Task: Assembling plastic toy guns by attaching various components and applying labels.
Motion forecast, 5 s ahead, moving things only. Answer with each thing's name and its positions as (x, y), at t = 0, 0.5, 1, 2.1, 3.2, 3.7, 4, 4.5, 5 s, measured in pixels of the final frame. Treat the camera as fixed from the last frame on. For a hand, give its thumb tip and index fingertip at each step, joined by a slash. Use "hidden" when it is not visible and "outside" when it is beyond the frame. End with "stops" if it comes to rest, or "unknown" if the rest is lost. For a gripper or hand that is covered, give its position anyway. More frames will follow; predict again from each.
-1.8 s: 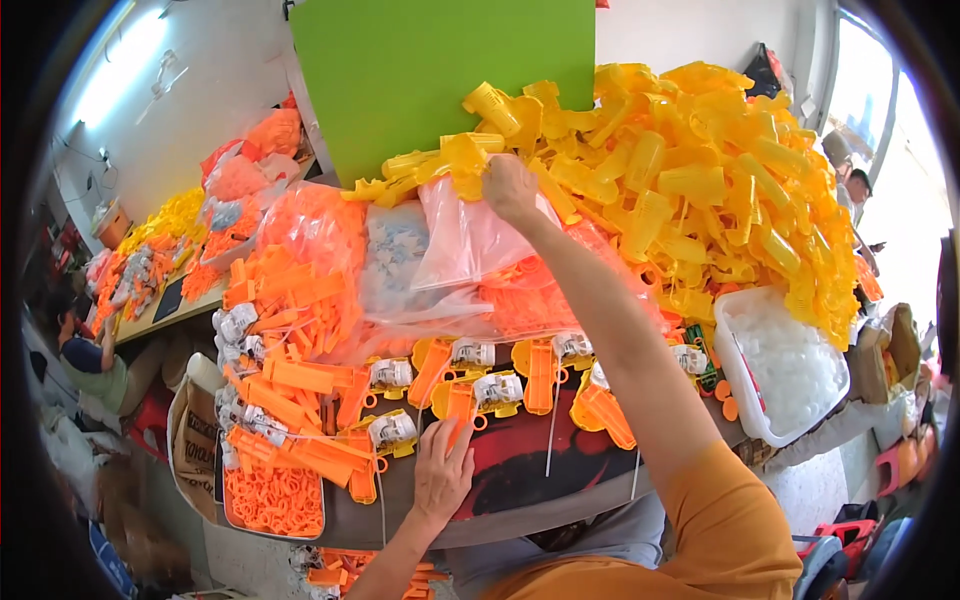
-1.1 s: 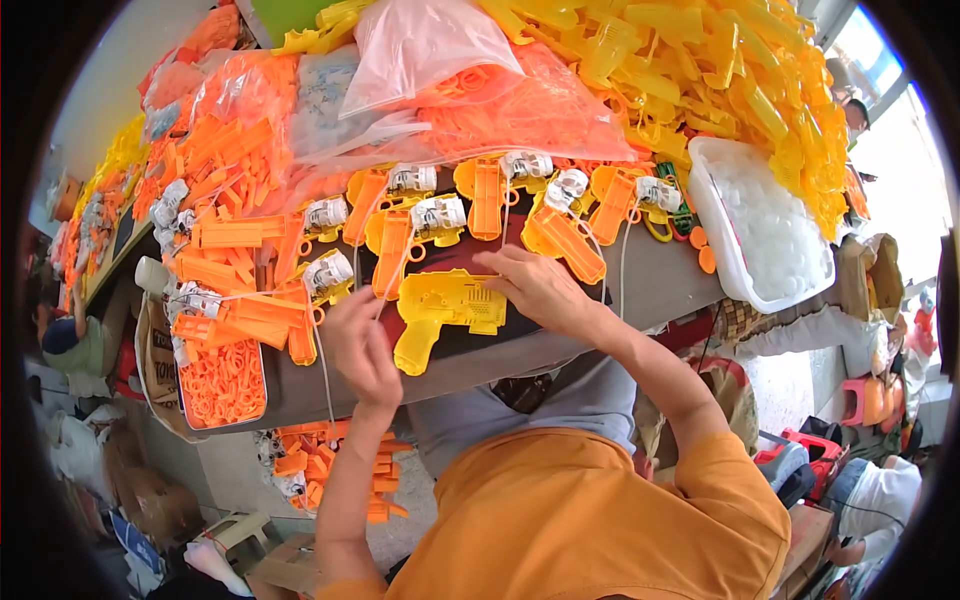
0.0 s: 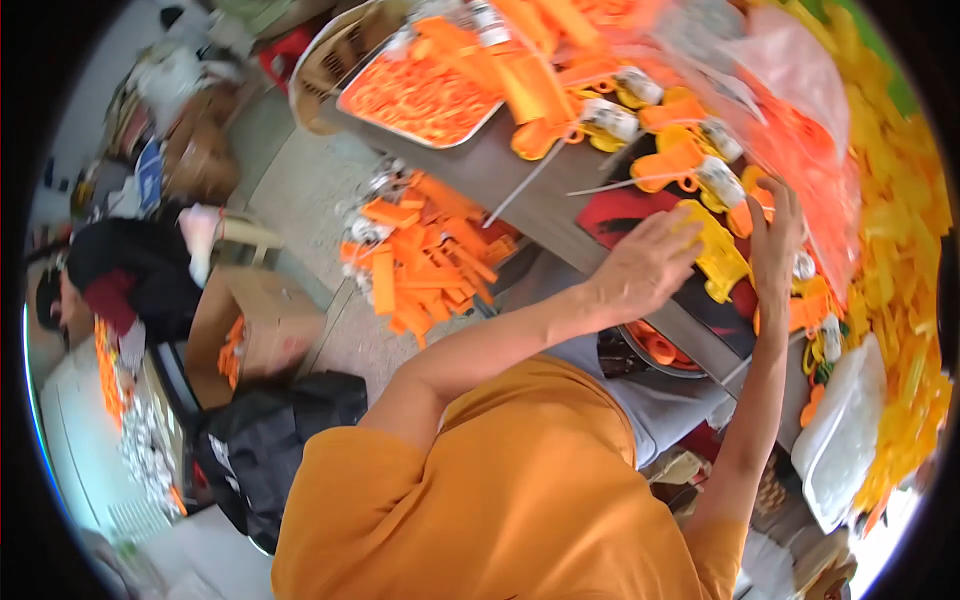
yellow toy gun shell half: (715, 252) (696, 245) (688, 247) (694, 239) (760, 279) (760, 279) (703, 251) (706, 249) (711, 253)
white motor unit wired to orange battery holder: hidden hidden hidden outside (810, 285) (823, 334) (811, 335) (711, 313) (708, 317)
left hand: (681, 275)/(694, 254) (374, 201)/(376, 186) outside outside (875, 218)/(887, 205) (780, 232)/(798, 200) (664, 271)/(702, 219) (678, 268)/(712, 221) (679, 271)/(714, 225)
right hand: (759, 201)/(768, 187) (730, 252)/(731, 242) (725, 263)/(729, 256) (725, 230)/(730, 221) (887, 224)/(859, 176) (874, 291)/(857, 286) (814, 276)/(802, 277) (707, 273)/(712, 274) (704, 278)/(708, 284)

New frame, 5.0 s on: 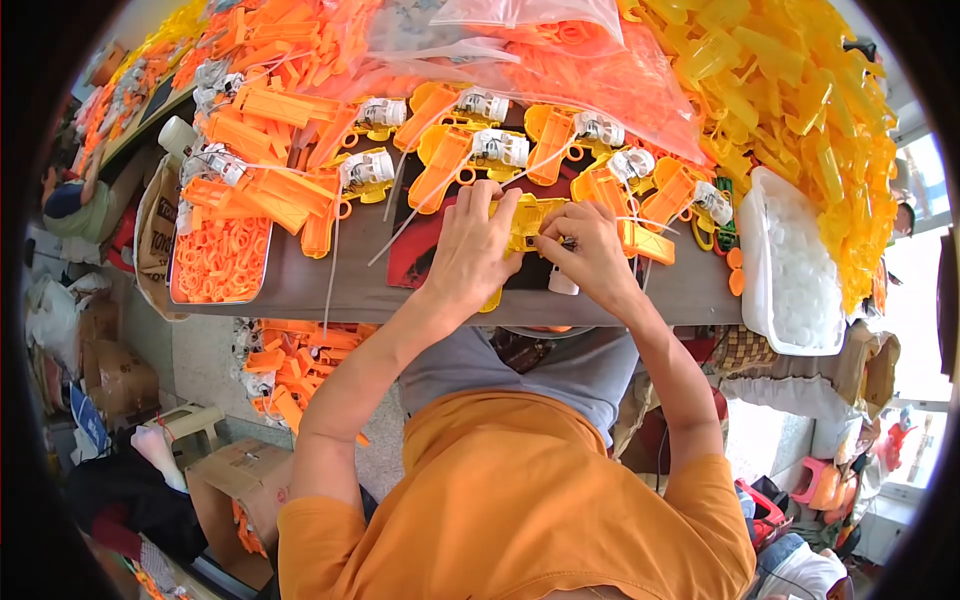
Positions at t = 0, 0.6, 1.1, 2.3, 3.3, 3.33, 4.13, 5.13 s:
yellow toy gun shell half: (525, 225) (531, 223) (537, 220) (539, 218) (516, 217) (521, 216) (492, 209) (515, 213)
white motor unit wired to orange battery holder: (567, 276) (558, 289) (558, 289) (562, 291) (533, 270) (534, 269) (522, 268) (521, 263)
left hand: (514, 254)/(517, 194) (513, 250)/(523, 193) (517, 245)/(527, 194) (518, 247)/(528, 193) (518, 229)/(505, 224) (518, 229)/(505, 224) (605, 219)/(605, 211) (490, 239)/(483, 198)
right hand: (540, 245)/(550, 246) (542, 243)/(548, 243) (544, 247)/(547, 247) (542, 239)/(549, 237) (649, 259)/(657, 222) (645, 259)/(654, 223) (632, 261)/(638, 231) (527, 269)/(556, 255)

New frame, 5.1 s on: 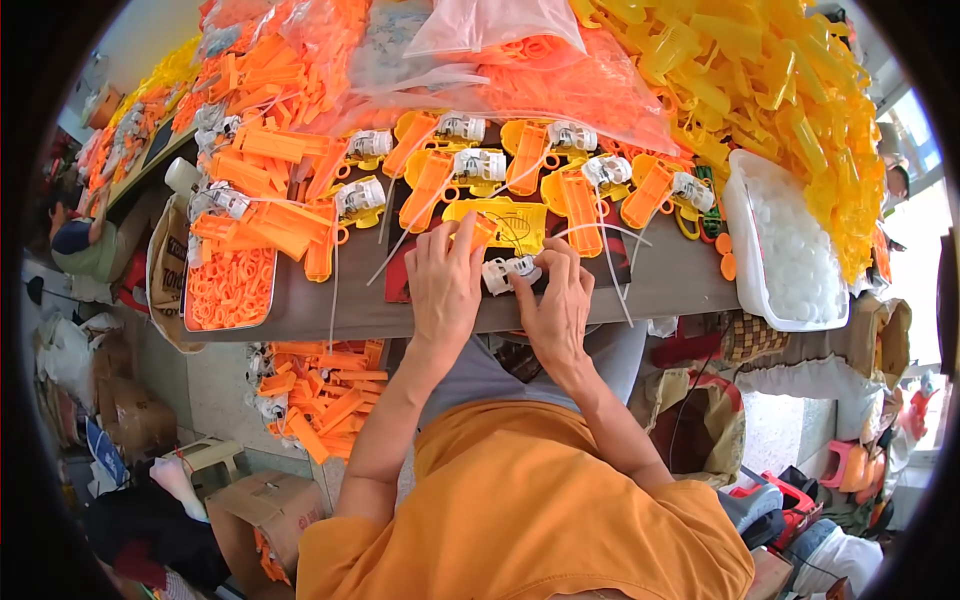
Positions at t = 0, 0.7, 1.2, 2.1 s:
yellow toy gun shell half: (499, 225) (481, 222) stops
white motor unit wired to orange battery holder: (509, 271) (525, 246) (527, 253) (525, 257)
left hand: (478, 252)/(466, 214) (476, 257)/(468, 229) (479, 261)/(475, 238) (477, 261)/(478, 241)
right hand: (516, 276)/(541, 260) (522, 213)/(522, 203) (503, 219)/(500, 209) (518, 228)/(513, 217)

